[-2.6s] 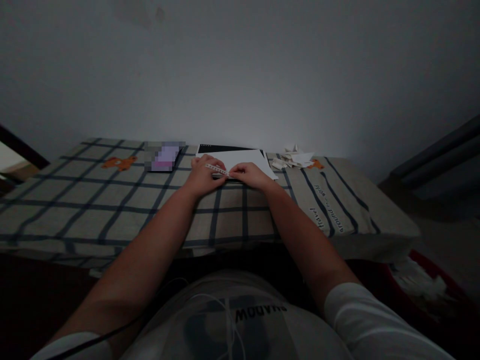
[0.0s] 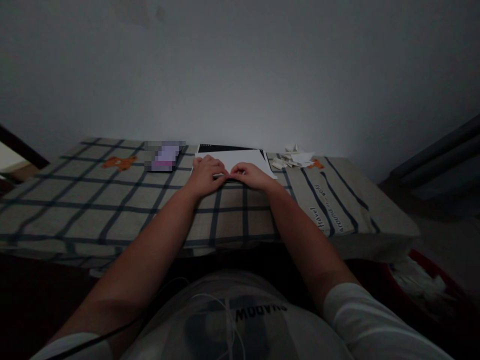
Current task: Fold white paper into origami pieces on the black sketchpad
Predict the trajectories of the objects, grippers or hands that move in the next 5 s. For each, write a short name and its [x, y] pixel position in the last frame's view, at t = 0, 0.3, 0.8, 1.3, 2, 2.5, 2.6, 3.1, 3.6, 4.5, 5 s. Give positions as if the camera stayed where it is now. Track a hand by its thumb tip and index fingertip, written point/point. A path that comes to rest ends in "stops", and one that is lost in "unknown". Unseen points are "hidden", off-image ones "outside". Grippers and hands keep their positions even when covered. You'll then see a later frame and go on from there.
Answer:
perforated paper strip: hidden [219, 175] [226, 186] [224, 188] [232, 192] stops

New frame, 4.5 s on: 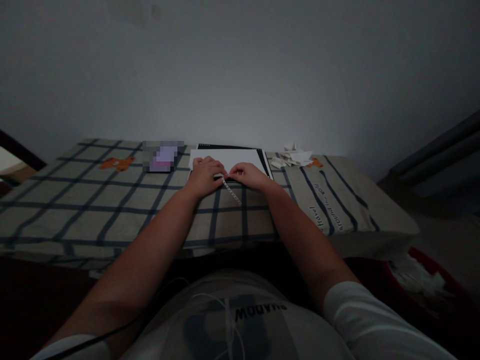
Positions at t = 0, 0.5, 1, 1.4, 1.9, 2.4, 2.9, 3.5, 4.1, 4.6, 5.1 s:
perforated paper strip: [230, 190] [230, 191] [227, 192] [223, 193] [221, 192] [222, 193] [221, 189] [220, 188] [218, 192] stops

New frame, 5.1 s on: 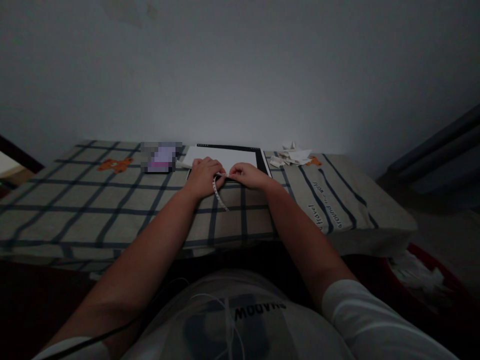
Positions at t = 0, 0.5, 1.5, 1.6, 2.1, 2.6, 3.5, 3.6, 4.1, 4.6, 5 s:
perforated paper strip: [216, 191] [216, 191] [215, 190] [215, 190] [225, 187] [212, 187] [214, 184] [227, 183] [214, 184] stops

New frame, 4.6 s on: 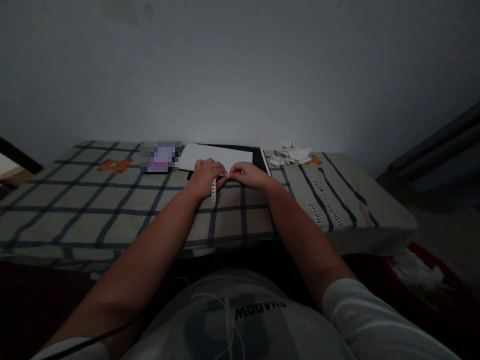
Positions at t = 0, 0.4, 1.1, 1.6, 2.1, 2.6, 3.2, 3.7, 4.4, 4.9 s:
perforated paper strip: [214, 185] [213, 186] [234, 194] [239, 192] [235, 194] [233, 193] [236, 193] [239, 193] [238, 194] [239, 188]

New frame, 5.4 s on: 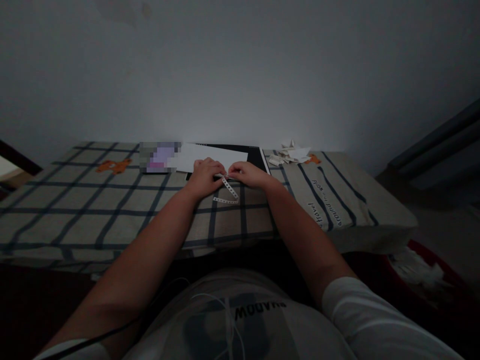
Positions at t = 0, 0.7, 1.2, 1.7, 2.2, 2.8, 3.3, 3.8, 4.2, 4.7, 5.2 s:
white paper sheet: [209, 156] [207, 156] [207, 156] [204, 156] [204, 156] [201, 157] [200, 157] [198, 157] [204, 165] stops
perforated paper strip: [235, 195] [241, 192] [241, 192] [233, 194] [237, 193] [234, 192] [224, 194] [229, 191] [235, 178] [230, 183] [229, 181]
left hand: [228, 178]/[225, 178] [228, 179]/[226, 178] [228, 177]/[225, 179] [229, 178]/[226, 178] [227, 178]/[224, 177] [226, 176]/[224, 176] [230, 178]/[226, 178] [229, 177]/[227, 177] [240, 182]/[239, 181] [221, 178]/[221, 177] [226, 186]/[228, 179]
right hand: [229, 176]/[229, 178] [230, 176]/[230, 178] [229, 174]/[229, 176] [228, 176]/[230, 178] [232, 175]/[231, 177] [231, 174]/[230, 175] [230, 175]/[231, 177] [231, 170]/[232, 173] [236, 155]/[235, 156] [234, 163]/[235, 166] [238, 165]/[237, 168]

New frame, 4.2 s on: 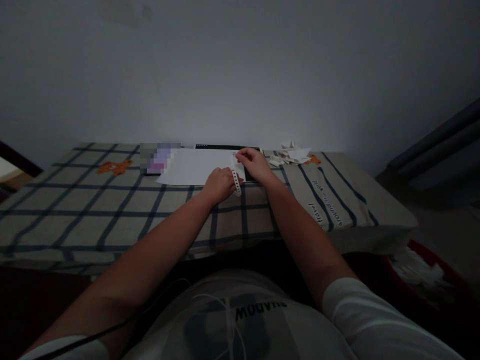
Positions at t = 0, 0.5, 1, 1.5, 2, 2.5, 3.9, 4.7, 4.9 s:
white paper sheet: [205, 166] [204, 164] [208, 164] [217, 161] [224, 159] stops
perforated paper strip: [235, 179] [230, 183] [230, 182] [229, 175] [238, 169] [246, 171] [228, 165] [222, 160] [221, 161]
left hand: [240, 183]/[239, 182] [222, 179]/[221, 178] [226, 186]/[229, 180] [234, 180]/[236, 180] [242, 178]/[242, 178] [238, 179]/[237, 169] [219, 154]/[219, 159] [210, 149]/[209, 153] [205, 151]/[204, 153]
right hand: [236, 156]/[236, 157] [234, 164]/[235, 167] [238, 166]/[237, 169] [241, 158]/[240, 159] [254, 159]/[251, 161] [253, 161]/[250, 163] [237, 158]/[237, 160] [232, 162]/[234, 163] [233, 163]/[233, 163]

